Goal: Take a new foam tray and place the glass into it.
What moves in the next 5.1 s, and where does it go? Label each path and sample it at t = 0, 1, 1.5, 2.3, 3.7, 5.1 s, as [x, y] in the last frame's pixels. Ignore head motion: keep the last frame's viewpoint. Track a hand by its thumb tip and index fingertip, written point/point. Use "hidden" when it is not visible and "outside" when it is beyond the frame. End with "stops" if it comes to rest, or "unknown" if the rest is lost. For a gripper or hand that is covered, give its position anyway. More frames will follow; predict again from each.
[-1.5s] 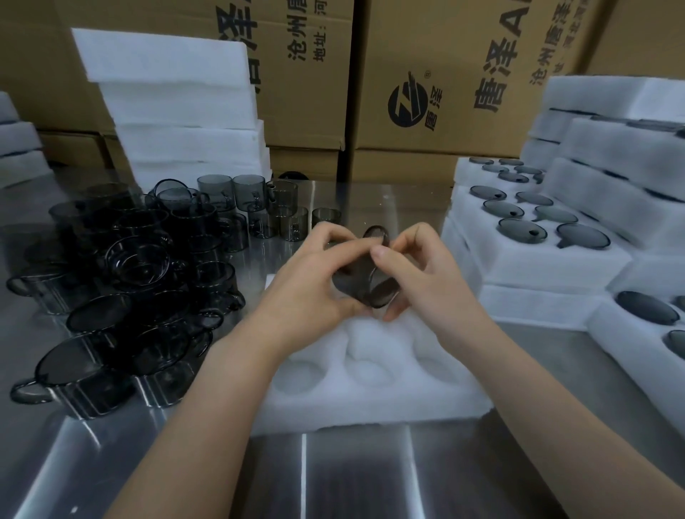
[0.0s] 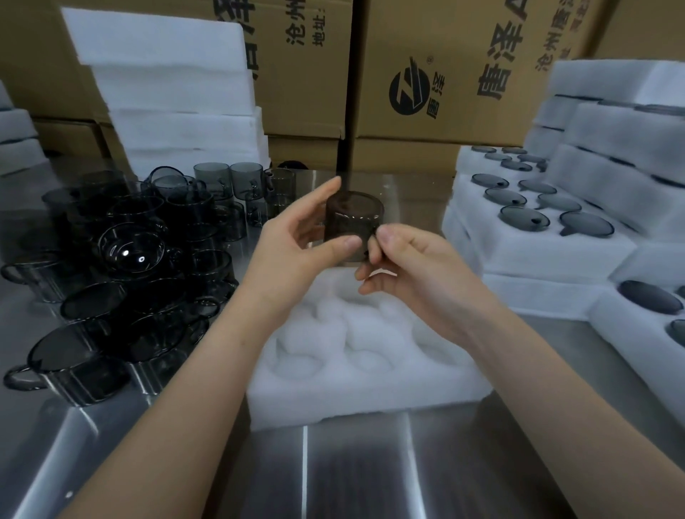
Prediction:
smoked glass mug: [354, 223] [378, 252] [377, 262] [366, 232] [378, 241] [377, 245]
left hand: [355, 248]/[337, 184] [371, 280]/[383, 216] [378, 295]/[389, 219] [391, 272]/[377, 201] [403, 290]/[385, 187] [389, 278]/[372, 186]
right hand: [373, 228]/[371, 264] [397, 218]/[399, 237] [380, 227]/[398, 244] [391, 212]/[385, 220] [399, 203]/[355, 211] [385, 214]/[375, 233]

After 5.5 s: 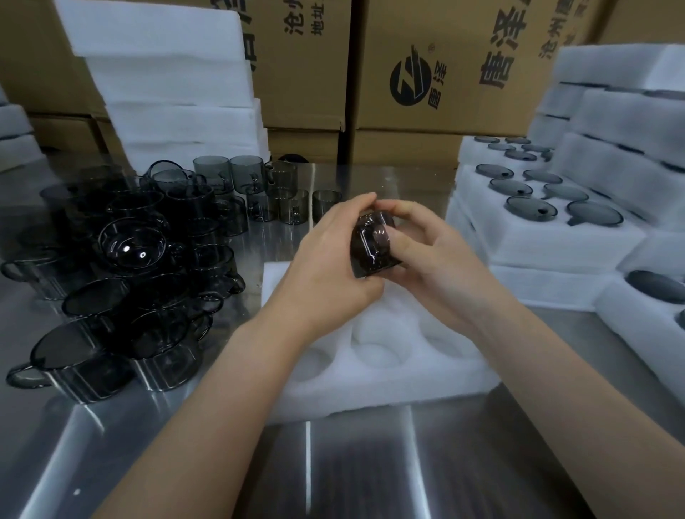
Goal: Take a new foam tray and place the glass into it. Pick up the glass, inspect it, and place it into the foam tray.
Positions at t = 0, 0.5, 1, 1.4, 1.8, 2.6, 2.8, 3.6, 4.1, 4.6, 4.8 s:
smoked glass mug: [372, 244] [382, 240] [374, 235] [361, 238] [341, 245] [316, 269] [314, 282] [313, 287] [315, 292] [307, 295] [320, 299]
smoked glass mug: [325, 203] [325, 203] [325, 203] [325, 203] [325, 203] [325, 203] [325, 203] [325, 203] [325, 206] [353, 203] [365, 202]
left hand: [376, 276]/[374, 196] [413, 272]/[387, 177] [411, 264]/[385, 199] [347, 190]/[380, 222] [293, 246]/[303, 249] [288, 243]/[304, 254] [290, 249]/[309, 257] [286, 237]/[302, 252] [332, 273]/[329, 272] [330, 267]/[327, 263] [350, 263]/[332, 280]
right hand: [377, 230]/[370, 208] [403, 206]/[378, 225] [393, 203]/[362, 232] [380, 214]/[350, 235] [353, 264]/[340, 211] [344, 274]/[283, 264] [326, 284]/[274, 281] [306, 228]/[294, 241] [335, 209]/[334, 196] [362, 202]/[369, 206] [375, 199]/[385, 206]

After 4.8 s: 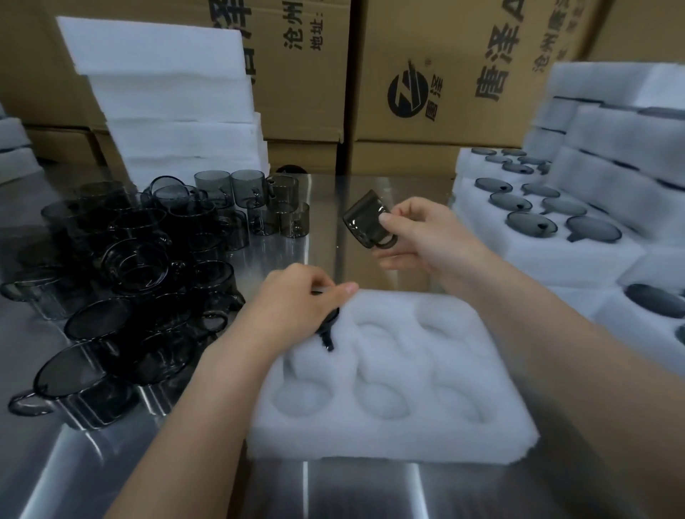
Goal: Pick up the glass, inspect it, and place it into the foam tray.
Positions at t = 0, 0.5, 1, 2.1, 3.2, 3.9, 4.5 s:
smoked glass mug: [326, 319] [334, 341] stops
smoked glass mug: [369, 220] [356, 239] [358, 251] [364, 258] [374, 272] [350, 256] [345, 244]
left hand: [355, 280]/[337, 297] [360, 285]/[318, 223] [374, 276]/[356, 216] [375, 287]/[366, 217] [389, 305]/[386, 237] [368, 277]/[354, 229] [378, 275]/[344, 231]
right hand: [379, 216]/[389, 223] [365, 242]/[371, 255] [352, 264]/[360, 229] [349, 266]/[380, 242] [367, 242]/[390, 244] [354, 250]/[349, 224] [369, 241]/[375, 274]

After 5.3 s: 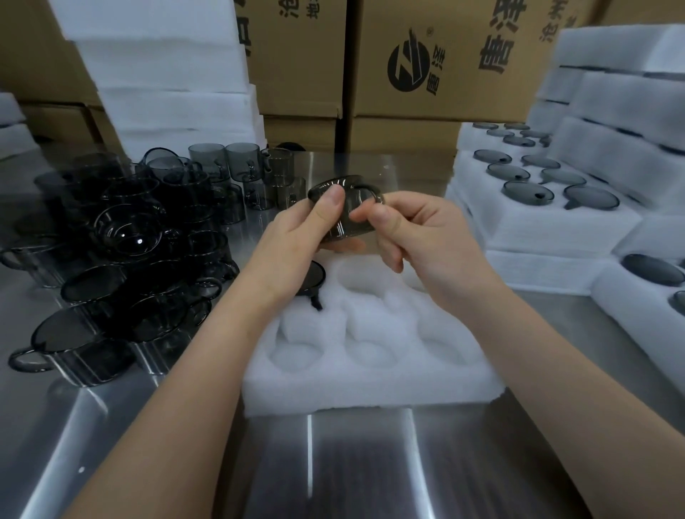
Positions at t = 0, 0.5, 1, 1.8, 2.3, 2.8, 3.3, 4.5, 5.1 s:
smoked glass mug: [346, 209] [350, 207] [349, 212] [355, 209] [347, 203] [373, 213] [377, 212] [380, 224] [381, 226]
left hand: [346, 185]/[362, 215] [370, 232]/[355, 186] [374, 247]/[363, 183] [377, 242]/[364, 186] [392, 230]/[355, 169] [389, 245]/[364, 156] [390, 245]/[382, 163] [411, 271]/[398, 160] [395, 257]/[388, 169]
right hand: [369, 203]/[353, 216] [380, 188]/[381, 252] [374, 210]/[361, 181] [376, 215]/[366, 185] [366, 212]/[344, 189] [360, 200]/[359, 185] [404, 173]/[363, 182] [389, 180]/[344, 187] [394, 188]/[387, 193]

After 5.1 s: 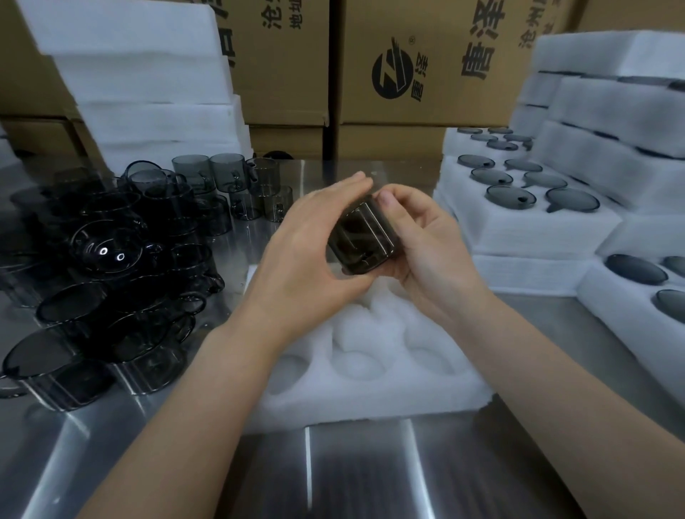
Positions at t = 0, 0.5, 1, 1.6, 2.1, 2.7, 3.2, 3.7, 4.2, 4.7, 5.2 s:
smoked glass mug: [364, 235] [343, 228] [349, 229] [343, 220] [353, 221] [346, 226] [349, 234] [379, 215] [355, 279] [338, 283] [351, 290]
left hand: [379, 266]/[369, 178] [369, 262]/[351, 182] [385, 261]/[352, 182] [373, 247]/[338, 198] [389, 256]/[349, 187] [389, 266]/[351, 171] [337, 202]/[348, 172] [292, 209]/[303, 198] [292, 238]/[309, 240] [294, 244]/[312, 247] [302, 195]/[298, 177]
right hand: [376, 197]/[369, 202] [360, 216]/[349, 186] [366, 197]/[345, 190] [356, 202]/[341, 182] [381, 192]/[348, 195] [370, 191]/[333, 224] [360, 211]/[337, 228] [408, 175]/[360, 187] [351, 289]/[314, 261] [333, 293]/[299, 265] [347, 266]/[327, 254]

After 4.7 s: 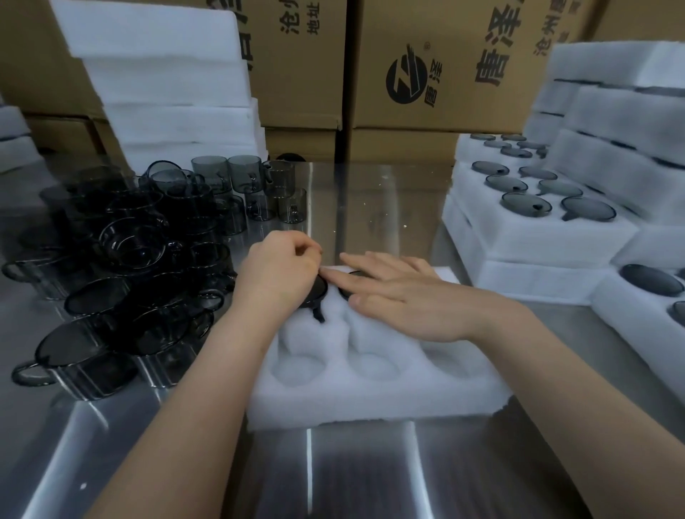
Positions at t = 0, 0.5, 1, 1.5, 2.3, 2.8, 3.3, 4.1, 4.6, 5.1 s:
smoked glass mug: [354, 285] [368, 292] stops
smoked glass mug: [279, 175] [279, 175] [284, 171] [323, 156] [385, 230] [392, 251] [380, 229] [372, 222] [380, 245] [367, 226]
left hand: [310, 245]/[328, 249] [319, 198]/[315, 180] [293, 185]/[290, 181] [320, 159]/[329, 146] [388, 273]/[380, 205] [397, 295]/[401, 216] [382, 275]/[377, 204] [386, 258]/[372, 195] [381, 280]/[385, 210] [383, 265]/[374, 195]
right hand: [348, 294]/[315, 267] [363, 268]/[342, 256] [364, 276]/[342, 263] [385, 236]/[377, 213] [398, 210]/[385, 204] [371, 251]/[394, 208] [387, 243]/[367, 205] [398, 215]/[367, 207] [377, 234]/[406, 229] [397, 224]/[381, 203]

